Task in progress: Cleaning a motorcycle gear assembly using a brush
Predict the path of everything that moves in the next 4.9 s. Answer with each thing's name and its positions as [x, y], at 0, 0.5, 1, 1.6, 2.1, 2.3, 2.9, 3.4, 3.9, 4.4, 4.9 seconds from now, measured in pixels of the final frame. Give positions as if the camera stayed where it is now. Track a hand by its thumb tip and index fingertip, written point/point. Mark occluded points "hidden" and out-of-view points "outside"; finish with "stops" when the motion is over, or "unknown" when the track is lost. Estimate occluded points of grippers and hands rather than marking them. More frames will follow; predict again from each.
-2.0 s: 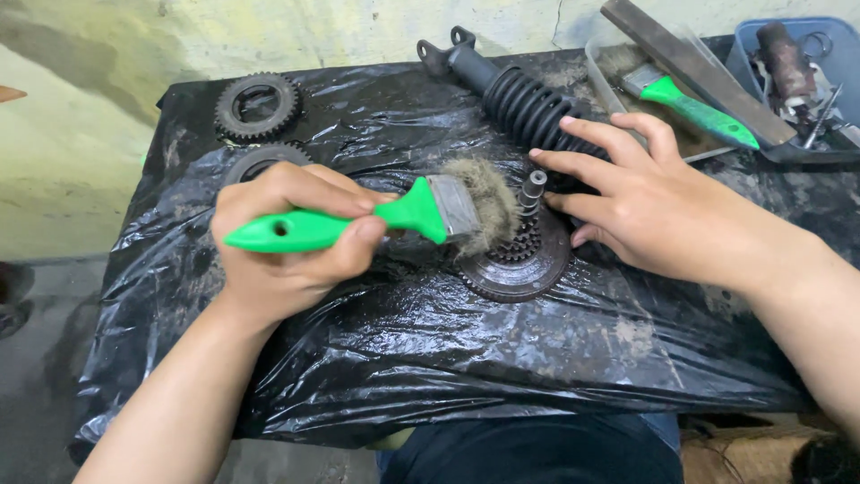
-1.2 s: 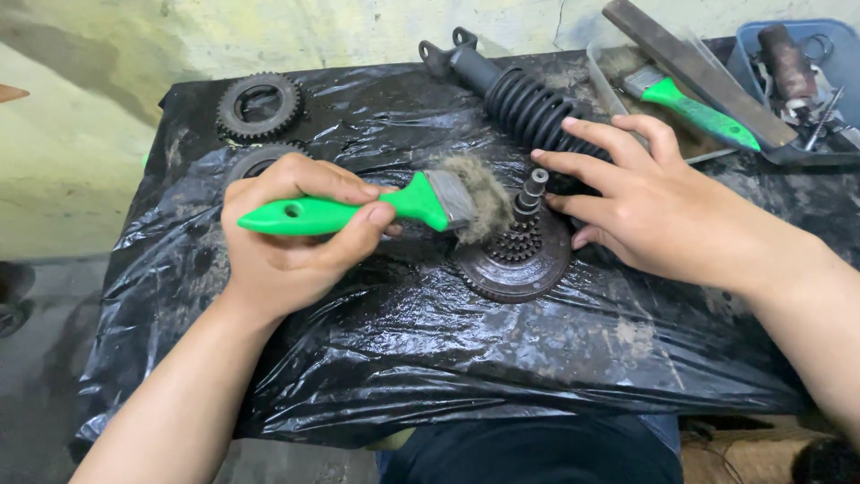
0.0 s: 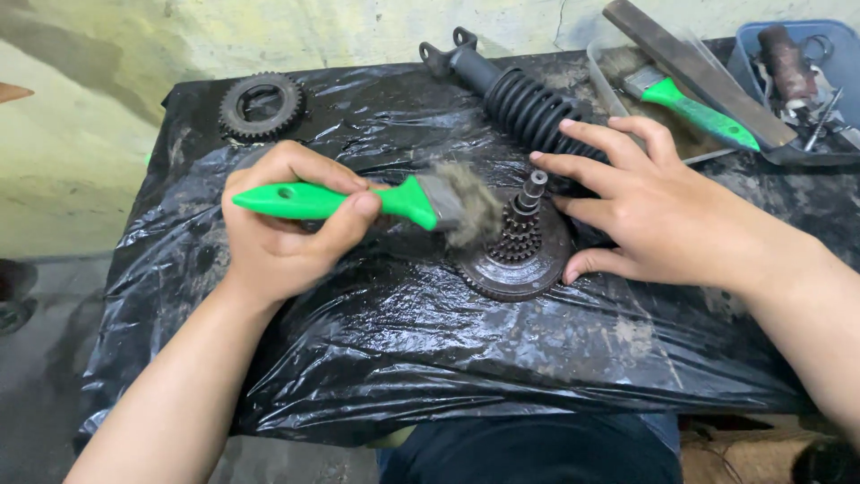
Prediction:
green-handled brush with frayed bristles: [376, 202] [383, 234] [393, 220] [369, 206] [392, 227] [369, 186] [393, 210] [381, 189] [386, 217] [394, 228] [372, 189]
left hand: [373, 193]/[350, 190] [379, 228]/[356, 222] [395, 224]/[367, 210] [356, 193]/[328, 190] [385, 220]/[357, 209] [362, 181]/[330, 179] [389, 215]/[360, 203] [376, 196]/[347, 185] [379, 221]/[347, 204] [396, 225]/[371, 219] [370, 189]/[341, 187]
right hand: [569, 279]/[570, 210] [573, 264]/[561, 204] [571, 262]/[559, 203] [575, 236]/[566, 207] [570, 277]/[570, 213] [564, 279]/[567, 210] [566, 267]/[557, 204] [569, 255]/[555, 204] [571, 249]/[548, 201] [573, 251]/[582, 221] [576, 238]/[560, 216]

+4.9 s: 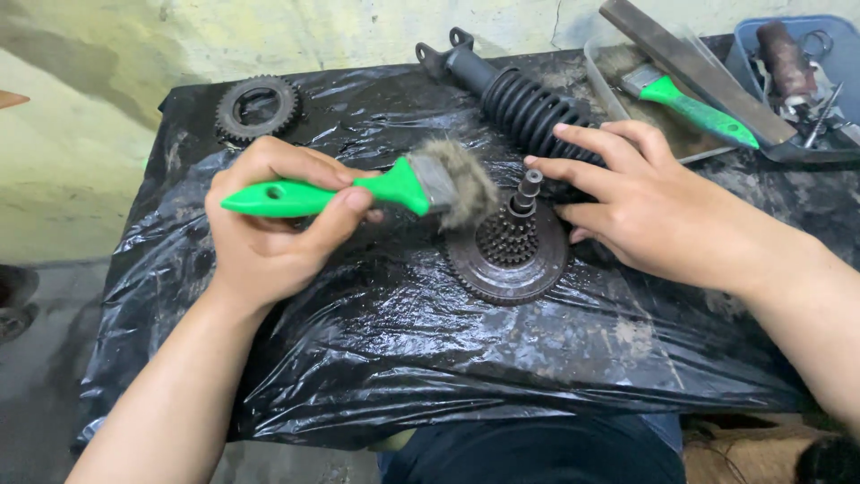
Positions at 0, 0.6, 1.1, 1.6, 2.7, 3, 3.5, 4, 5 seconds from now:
green-handled brush with frayed bristles: [367, 191] [392, 230] [390, 234] [432, 252] [419, 247] [371, 224] [403, 245] [419, 247] [393, 226]
left hand: [365, 191]/[336, 189] [389, 236]/[359, 218] [385, 236]/[359, 228] [424, 279]/[416, 258] [416, 258]/[402, 236] [365, 206]/[344, 208] [395, 253]/[379, 228] [410, 261]/[401, 236] [391, 218]/[372, 208]
right hand: [574, 237]/[558, 215] [565, 275]/[566, 213] [565, 276]/[559, 203] [571, 267]/[552, 198] [565, 279]/[557, 201] [573, 247]/[558, 210] [563, 263]/[596, 226] [571, 239]/[564, 204] [575, 236]/[558, 203]

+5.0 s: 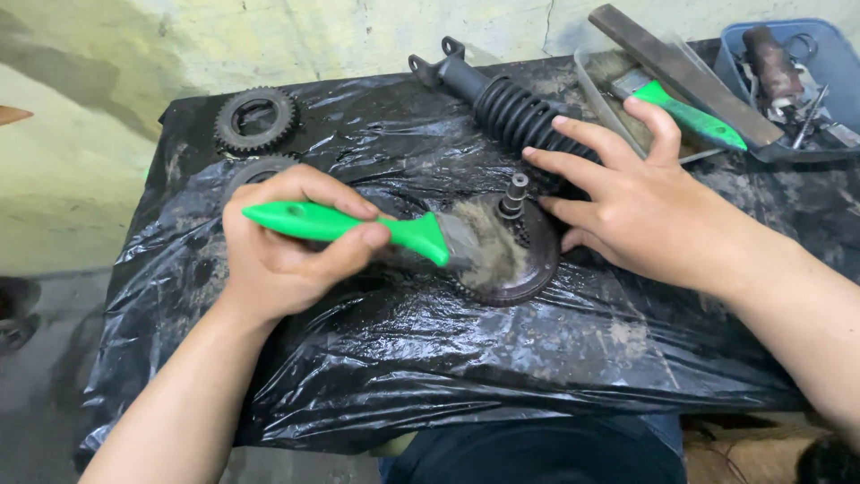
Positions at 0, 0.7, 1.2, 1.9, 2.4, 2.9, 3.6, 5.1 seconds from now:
green-handled brush with frayed bristles: [388, 233] [384, 235] [372, 206] [398, 249] [399, 244] [393, 235] [378, 231] [376, 224]
left hand: [386, 225]/[368, 216] [379, 235]/[354, 223] [369, 201]/[344, 193] [390, 252]/[368, 229] [390, 237]/[379, 225] [387, 223]/[366, 208] [382, 222]/[354, 213] [382, 216]/[355, 213]
right hand: [569, 239]/[551, 207] [557, 273]/[583, 231] [555, 262]/[576, 225] [557, 290]/[563, 218] [555, 285]/[562, 218] [559, 265]/[552, 214] [563, 258]/[550, 215] [554, 283]/[548, 213]

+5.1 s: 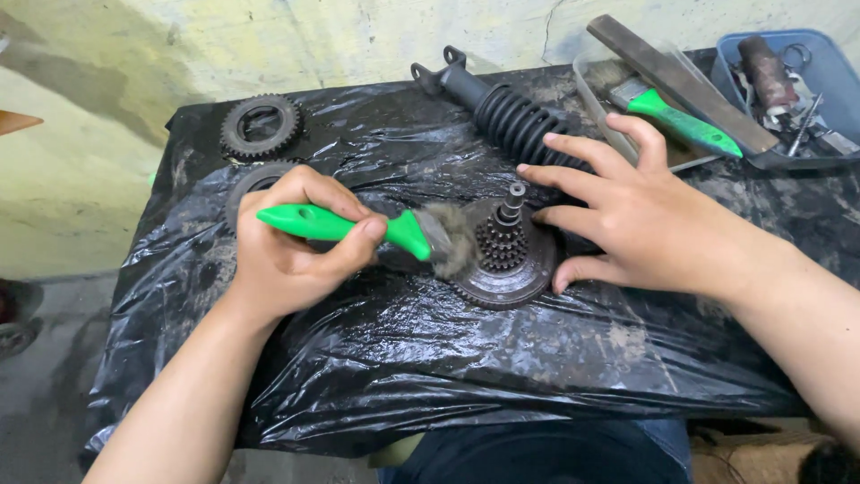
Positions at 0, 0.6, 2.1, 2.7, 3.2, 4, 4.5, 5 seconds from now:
left hand: [382, 221]/[356, 217] [386, 230]/[361, 227] [376, 208]/[350, 208] [376, 211]/[349, 210] [380, 227]/[355, 222] [377, 217]/[348, 210] [376, 207]/[342, 197] [377, 209]/[347, 202]
right hand: [551, 287]/[546, 218] [554, 279]/[549, 216] [566, 251]/[576, 234] [559, 265]/[568, 219] [558, 270]/[563, 232] [568, 229]/[563, 222] [555, 279]/[556, 218] [564, 248]/[562, 223]

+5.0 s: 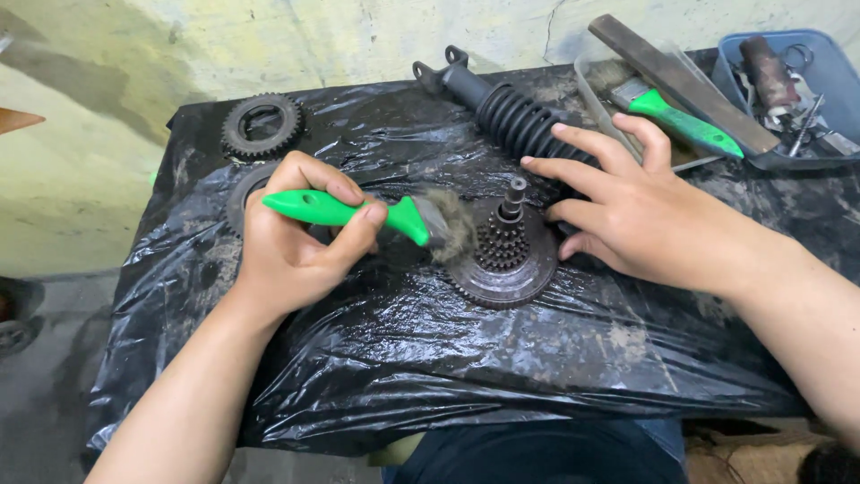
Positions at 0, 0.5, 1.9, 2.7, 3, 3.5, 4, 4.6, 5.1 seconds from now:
green-handled brush with frayed bristles: [378, 215] [375, 225] [380, 224] [383, 235] [385, 238] [379, 224] [382, 237] [384, 243] [376, 222]
left hand: [379, 207]/[349, 200] [379, 216]/[346, 207] [385, 220]/[359, 217] [387, 229]/[365, 216] [392, 233]/[366, 222] [383, 220]/[362, 215] [386, 230]/[360, 224] [391, 238]/[368, 231] [382, 219]/[356, 217]
right hand: [565, 247]/[563, 222] [565, 255]/[551, 209] [566, 245]/[564, 229] [564, 254]/[557, 222] [564, 266]/[558, 222] [553, 286]/[554, 224] [556, 277]/[557, 223] [549, 289]/[558, 223] [561, 260]/[545, 225]

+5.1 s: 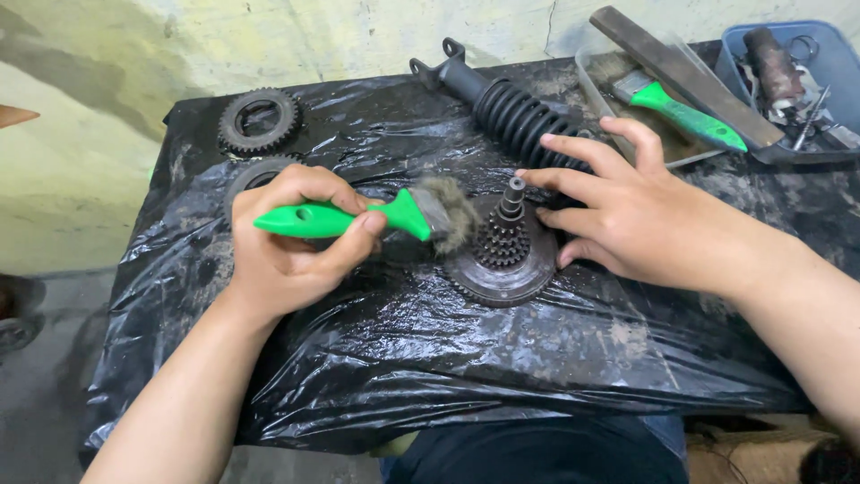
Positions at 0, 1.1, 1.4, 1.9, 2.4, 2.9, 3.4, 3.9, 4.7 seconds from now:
green-handled brush with frayed bristles: [374, 218] [378, 234] [377, 233] [377, 224] [378, 226] [379, 239] [376, 227] [380, 227] [379, 234]
left hand: [380, 214]/[354, 212] [381, 226]/[359, 217] [384, 227]/[362, 217] [387, 222]/[366, 216] [387, 222]/[367, 214] [386, 234]/[371, 222] [384, 220]/[370, 214] stops
right hand: [562, 256]/[546, 221] [560, 275]/[540, 216] [562, 269]/[539, 215] [558, 287]/[547, 210] [557, 287]/[556, 219] [563, 274]/[556, 220] [571, 258]/[562, 228] [565, 272]/[562, 223] [562, 284]/[566, 225]

